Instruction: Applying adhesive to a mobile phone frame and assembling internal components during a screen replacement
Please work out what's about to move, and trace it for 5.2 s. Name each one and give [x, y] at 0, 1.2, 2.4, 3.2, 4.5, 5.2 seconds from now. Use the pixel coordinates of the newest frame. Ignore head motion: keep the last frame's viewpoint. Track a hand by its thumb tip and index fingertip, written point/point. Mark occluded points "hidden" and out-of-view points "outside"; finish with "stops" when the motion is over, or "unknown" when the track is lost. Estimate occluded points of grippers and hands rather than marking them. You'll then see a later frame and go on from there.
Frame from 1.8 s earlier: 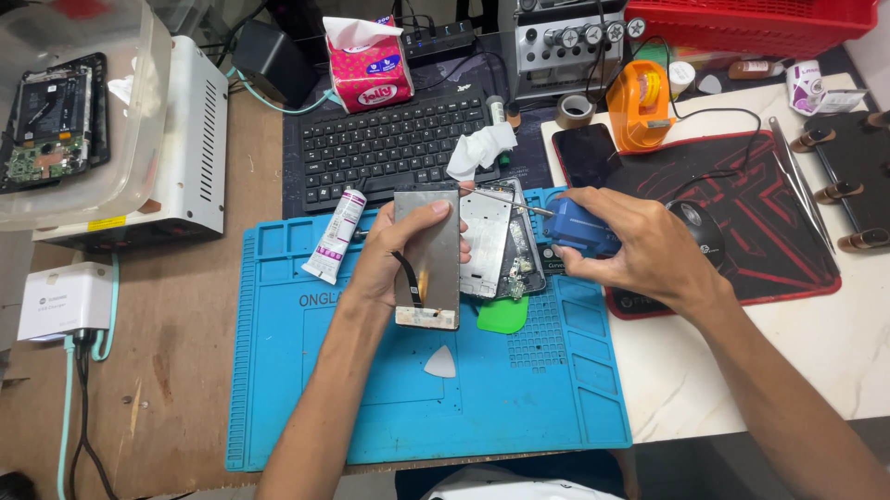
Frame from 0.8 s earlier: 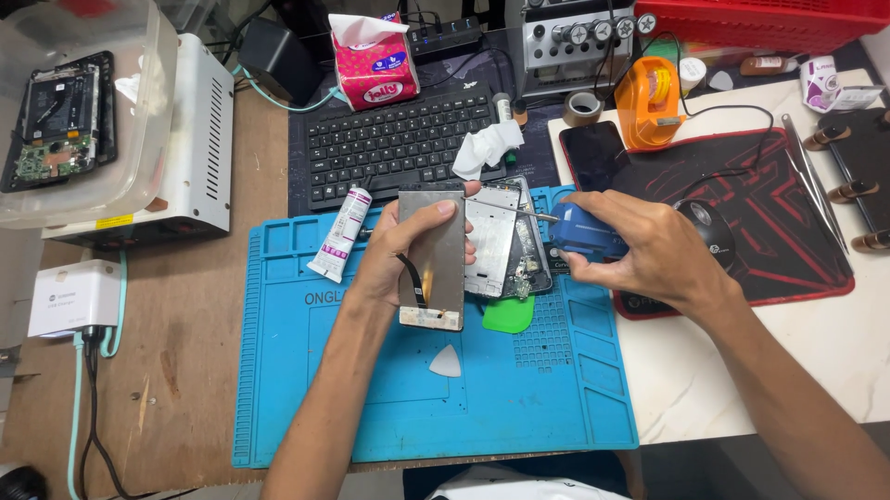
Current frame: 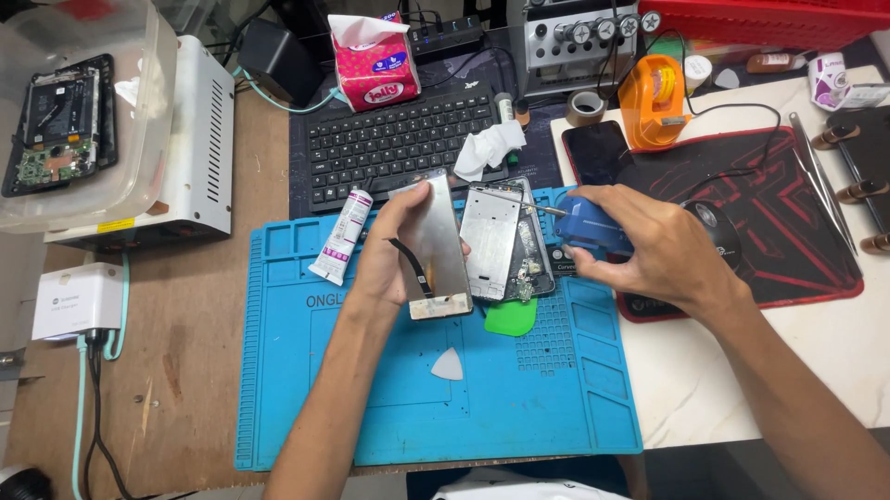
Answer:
phone display panel with flex cable: [430, 247] [452, 209] [423, 188] [433, 196] [423, 187] [390, 155]
blue electric glue remover tool: [595, 228] [602, 217] [594, 230] [593, 239] [587, 255] [597, 223]
left hand: [434, 189]/[453, 186] [454, 203]/[439, 152] [421, 179]/[416, 158] [431, 183]/[431, 153] [418, 178]/[410, 147] [427, 194]/[348, 143]
right hand: [569, 247]/[569, 193] [577, 242]/[589, 183] [577, 251]/[575, 195] [574, 256]/[569, 205] [569, 273]/[559, 226] [572, 247]/[582, 189]

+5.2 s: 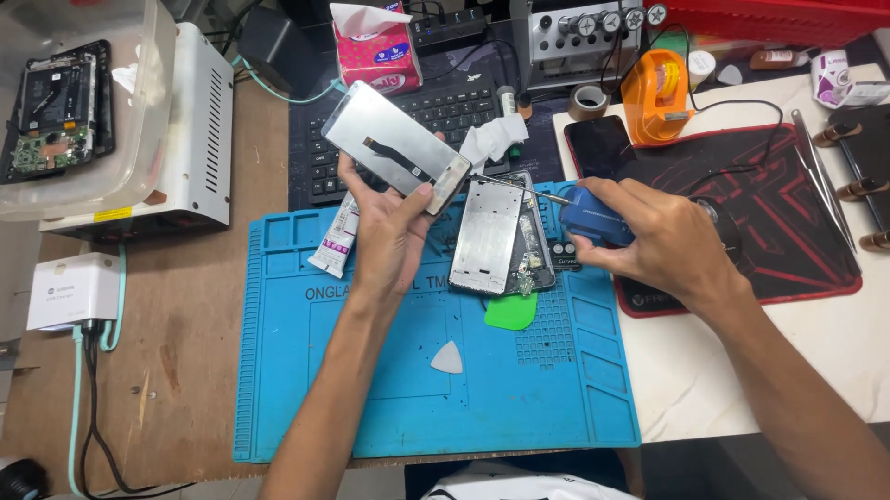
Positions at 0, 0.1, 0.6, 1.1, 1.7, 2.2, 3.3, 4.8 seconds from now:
phone display panel with flex cable: [395, 147] [395, 147] [399, 154] [396, 156] [393, 151] [399, 148] [398, 151] [451, 239]
blue electric glue remover tool: [601, 219] [601, 220] [590, 229] [577, 244] [601, 220] [603, 220] [596, 229] [625, 218]
left hand: [431, 187]/[352, 135] [431, 188]/[347, 140] [436, 191]/[349, 139] [435, 191]/[347, 143] [430, 189]/[344, 138] [434, 192]/[336, 146] [430, 191]/[348, 138] [460, 198]/[464, 191]
right hand: [575, 243]/[586, 185] [573, 242]/[585, 185] [561, 248]/[571, 202] [553, 263]/[555, 217] [577, 238]/[590, 184] [576, 238]/[590, 185] [572, 247]/[575, 195] [602, 240]/[603, 180]

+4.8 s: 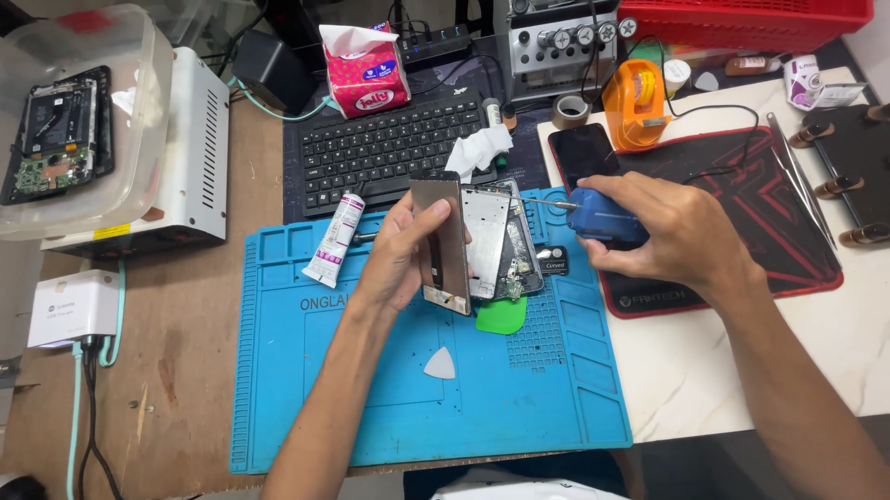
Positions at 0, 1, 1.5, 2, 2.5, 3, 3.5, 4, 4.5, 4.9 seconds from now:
phone display panel with flex cable: [441, 244] [437, 257] [439, 262] [440, 293] [443, 297] [456, 277] [537, 275] [624, 259] [555, 201] [569, 180]
blue electric glue remover tool: [609, 219] [592, 228] [592, 226] [581, 238] [579, 243] [572, 241] [729, 215] [769, 224] [761, 220] [761, 220]
left hand: [448, 204]/[453, 197] [455, 209]/[475, 206] [463, 213]/[483, 204] [487, 254]/[508, 236] [492, 260]/[514, 245] [482, 223]/[490, 222] [542, 212]/[535, 226] [627, 205]/[593, 183] [544, 159]/[544, 166] [471, 230]/[436, 187]
right hand: [588, 242]/[586, 184] [577, 246]/[574, 193] [578, 243]/[574, 192] [565, 261]/[561, 210] [558, 268]/[556, 215] [546, 265]/[537, 216] [676, 186]/[720, 158] [717, 197]/[763, 163] [576, 202]/[555, 193] [585, 195]/[571, 176]

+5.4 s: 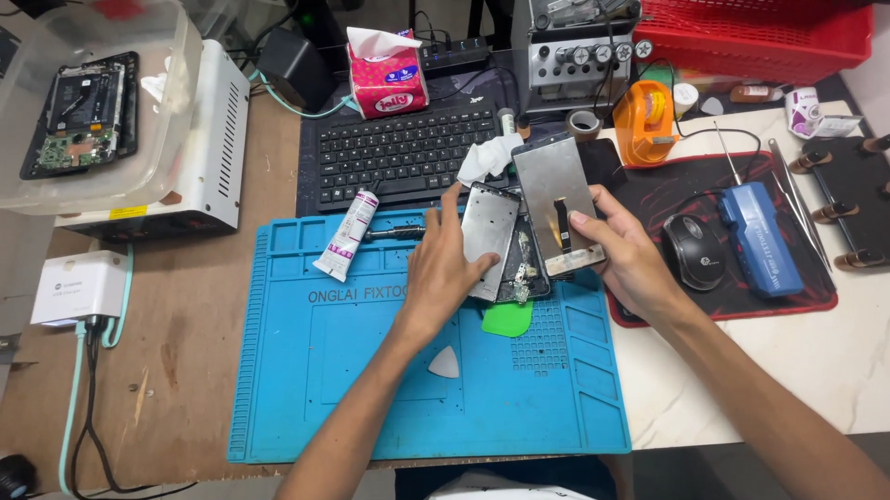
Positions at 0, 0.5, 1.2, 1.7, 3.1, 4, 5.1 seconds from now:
phone display panel with flex cable: [560, 204] [585, 187] [601, 168] [549, 204] [528, 209] [531, 209] [517, 194]
silver phone mid-frame: [485, 242] [479, 217] [462, 186] [453, 182] [478, 195] [507, 209] [504, 202]
left hand: [493, 261]/[458, 184] [486, 228]/[474, 187] [425, 181]/[439, 143] [447, 199]/[452, 148] [480, 216]/[478, 160] [523, 242]/[507, 176] [531, 246]/[518, 190]
right hand: [572, 215]/[559, 200] [605, 195]/[583, 177] [595, 219]/[623, 143] [552, 263]/[586, 168] [550, 271]/[576, 168] [538, 260]/[562, 177] [525, 269]/[529, 206]

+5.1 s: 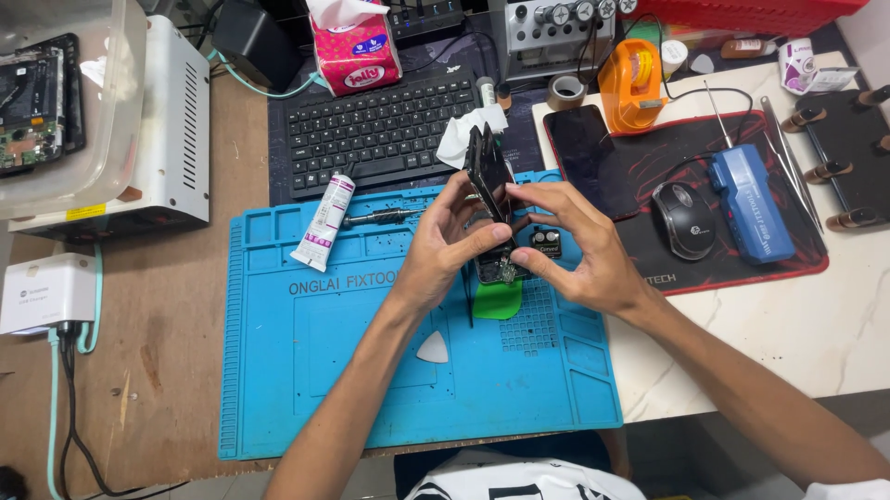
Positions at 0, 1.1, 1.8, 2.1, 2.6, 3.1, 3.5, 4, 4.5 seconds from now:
phone display panel with flex cable: [498, 174] [497, 194] [487, 194] [493, 199] [492, 201] [497, 219] [528, 257] [536, 264] [457, 188]
silver phone mid-frame: [484, 183] [491, 203] [486, 202] [490, 209] [489, 210] hidden hidden hidden hidden
left hand: [515, 230]/[499, 169] [488, 206]/[484, 160] [468, 197]/[482, 178] [479, 207]/[482, 178] [481, 214]/[477, 182] [497, 205]/[501, 162] [535, 245]/[550, 201] [544, 251]/[555, 208] [448, 182]/[418, 136]
right hand: [510, 253]/[511, 186] [508, 313]/[520, 179] [544, 225]/[545, 201] [540, 240]/[545, 213] [539, 244]/[540, 224] [497, 298]/[509, 243] [544, 217]/[538, 192] [543, 218]/[542, 211] [504, 241]/[513, 209]

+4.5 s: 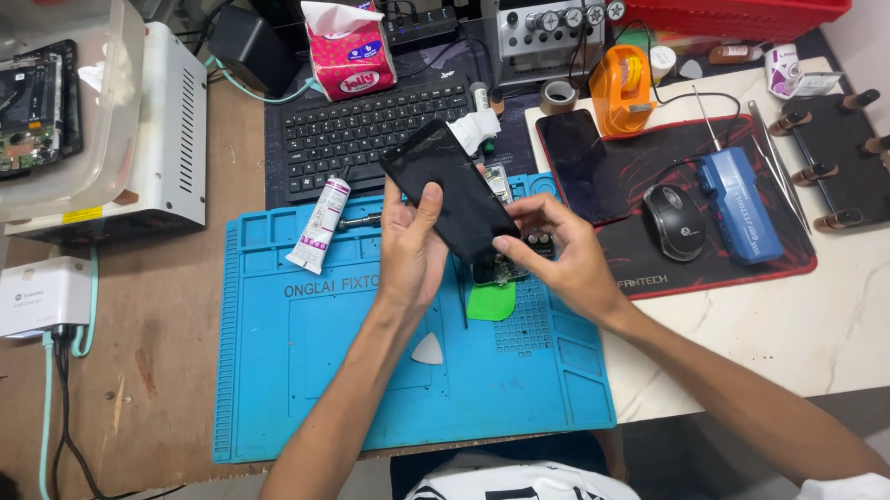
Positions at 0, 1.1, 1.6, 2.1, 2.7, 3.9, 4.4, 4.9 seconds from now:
silver phone mid-frame: hidden [464, 183] [424, 176] [429, 182] [421, 191] [415, 233] [424, 253] [424, 253]
green phone motherboard: [495, 182] [495, 182] [495, 182] [495, 182] [473, 187] [473, 188] [436, 179] [440, 179]
left hand: [440, 184]/[411, 140] [469, 197]/[447, 163] [422, 183]/[410, 151] [429, 188]/[420, 156] [418, 198]/[410, 168] [416, 184]/[387, 167] [437, 195]/[430, 170] [437, 194]/[434, 172]
right hand: [496, 242]/[504, 210] [485, 260]/[478, 227] [518, 216]/[508, 201] [500, 196]/[500, 179] [501, 200]/[501, 175] [499, 185]/[491, 177] [499, 239]/[490, 224] [501, 269]/[492, 257]

